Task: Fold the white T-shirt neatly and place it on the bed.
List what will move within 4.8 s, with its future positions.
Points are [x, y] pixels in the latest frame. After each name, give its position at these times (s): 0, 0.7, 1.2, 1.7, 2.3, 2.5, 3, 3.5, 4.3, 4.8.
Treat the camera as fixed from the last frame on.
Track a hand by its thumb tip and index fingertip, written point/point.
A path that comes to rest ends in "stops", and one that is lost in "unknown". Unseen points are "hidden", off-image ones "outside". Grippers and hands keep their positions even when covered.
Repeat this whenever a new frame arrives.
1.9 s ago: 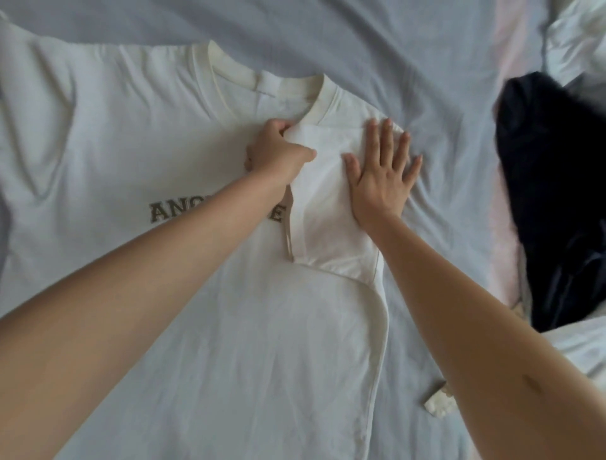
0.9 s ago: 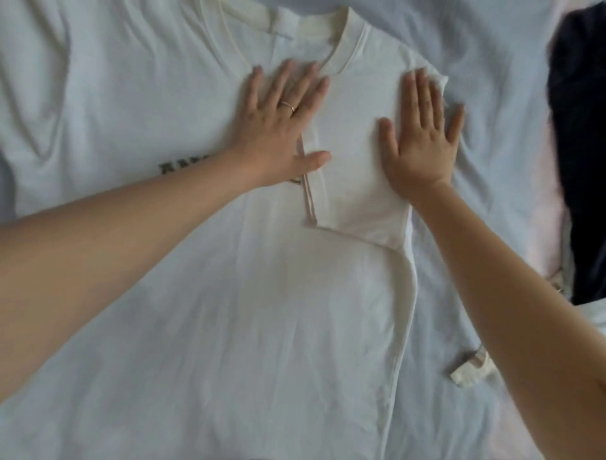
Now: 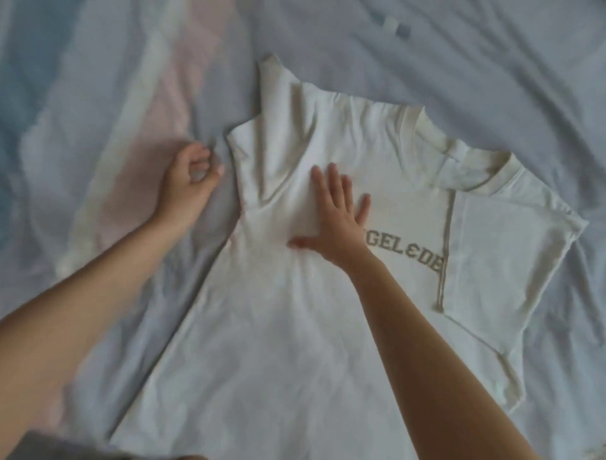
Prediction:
white printed T-shirt: [331, 318] [332, 313] [369, 308] [361, 299] [370, 296] [368, 294] [368, 297] [368, 297] [343, 360] [375, 376]
left hand: [217, 170]/[200, 152] [211, 149]/[219, 137] [302, 219]/[315, 202] [330, 118]/[340, 99] [341, 106]/[335, 96] [340, 107]/[336, 96] [307, 225]/[311, 180] [252, 310]/[261, 269] [138, 458]/[121, 455] unknown
right hand: [289, 239]/[322, 163] [275, 243]/[318, 160] [324, 278]/[332, 241] [388, 172]/[390, 180] [375, 205]/[378, 206] [373, 228]/[393, 221] [382, 205]/[404, 172] [361, 331]/[376, 298] outside outside

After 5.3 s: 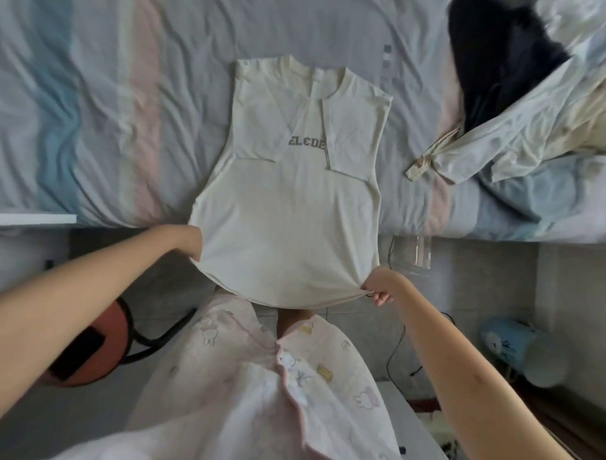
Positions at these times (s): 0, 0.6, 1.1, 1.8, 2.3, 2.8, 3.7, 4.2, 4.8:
white printed T-shirt: [295, 185] [307, 123] [306, 129] [310, 120] [304, 122] [305, 123] [311, 120] stops
left hand: [193, 262]/[185, 260] [222, 51]/[220, 53] [242, 49]/[223, 63] [231, 145]/[226, 155] [215, 148]/[215, 144] [216, 144]/[200, 143] [248, 43]/[249, 42] [259, 106]/[252, 74] [238, 152]/[230, 130]
right hand: [369, 290]/[373, 293] [411, 119]/[404, 118] [394, 96]/[400, 106] [380, 180]/[374, 189] [390, 189]/[383, 192] [377, 166]/[398, 163] [388, 79]/[390, 82] [364, 126]/[377, 107] [349, 181]/[363, 165]

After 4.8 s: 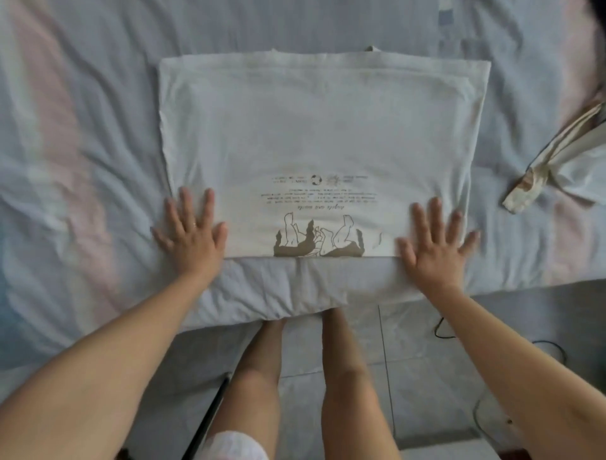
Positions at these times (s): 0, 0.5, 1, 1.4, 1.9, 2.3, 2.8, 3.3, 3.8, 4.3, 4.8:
white printed T-shirt: [322, 156] [318, 166] [323, 172] [329, 172] [350, 179] outside [301, 173] [280, 211] [280, 210] [283, 197] [284, 195]
left hand: [221, 226]/[203, 195] [195, 246]/[180, 247] [199, 185]/[196, 166] [336, 114]/[325, 59] [354, 71]/[348, 74] outside [211, 215]/[208, 199] [206, 219]/[197, 219] [213, 208]/[198, 166] [218, 137]/[210, 131] [216, 110]/[208, 98]
right hand: [403, 238]/[422, 206] [370, 249]/[369, 255] [322, 253]/[326, 254] [325, 257]/[326, 251] [338, 260]/[342, 269] [578, 93]/[581, 65] [385, 258]/[379, 261] [364, 225]/[373, 218] [375, 182]/[375, 182] [370, 135]/[379, 151] [391, 140]/[388, 142]

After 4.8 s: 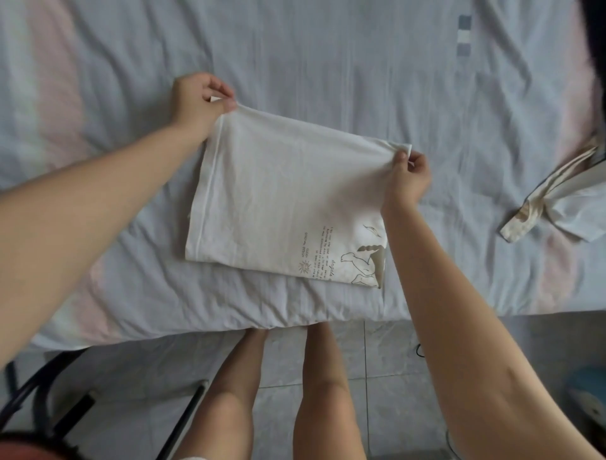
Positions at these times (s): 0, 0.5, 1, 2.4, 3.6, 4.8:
white printed T-shirt: [295, 197] [297, 195] [297, 195] outside [88, 142] [78, 146]
left hand: [234, 104]/[229, 91] [254, 158]/[253, 120] [242, 246]/[242, 209] outside [22, 253]/[5, 219] outside
right hand: [404, 154]/[402, 156] [364, 182]/[398, 150] [335, 259]/[355, 224] [31, 214]/outside [160, 226]/[163, 215] [158, 225]/[159, 213]

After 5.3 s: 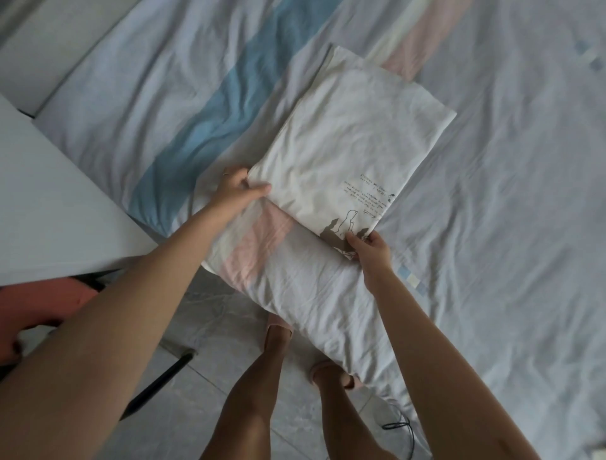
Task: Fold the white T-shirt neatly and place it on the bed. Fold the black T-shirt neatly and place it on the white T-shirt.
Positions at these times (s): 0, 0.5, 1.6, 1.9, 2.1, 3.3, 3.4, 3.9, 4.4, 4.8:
white printed T-shirt: [348, 152] [351, 151] [412, 68] [427, 12] [341, 141] [318, 164] stops
left hand: [273, 183]/[259, 184] [277, 191]/[269, 183] outside outside [252, 143]/[249, 143] [287, 224]/[252, 166] [283, 225]/[249, 165] [286, 229]/[249, 167] [363, 308]/[330, 282] outside/[503, 368]
right hand: [345, 234]/[352, 230] [346, 234]/[349, 230] [519, 84]/[519, 71] [473, 123]/[474, 108] [354, 219]/[354, 218] [290, 194]/[281, 164] [285, 156]/[278, 130] [382, 148]/[401, 123] [451, 339]/[463, 311] outside

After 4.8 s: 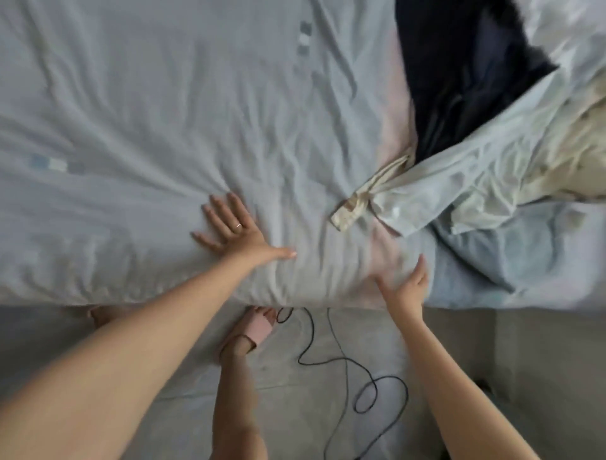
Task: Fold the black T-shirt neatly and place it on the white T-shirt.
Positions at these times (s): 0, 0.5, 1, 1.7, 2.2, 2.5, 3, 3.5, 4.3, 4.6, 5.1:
black T-shirt: [459, 66] [459, 66] [378, 131] [285, 177] [120, 64] outside hidden hidden hidden hidden hidden
off-white garment with beige strap: [459, 171] [467, 139] [364, 229] [450, 158] outside stops
left hand: [299, 247]/[220, 196] [313, 254]/[236, 189] [247, 232]/[248, 224] [165, 170]/[218, 111] unknown
right hand: [375, 272]/[420, 255] [376, 196]/[375, 194] [284, 298]/[288, 306] [519, 240]/[502, 218] unknown

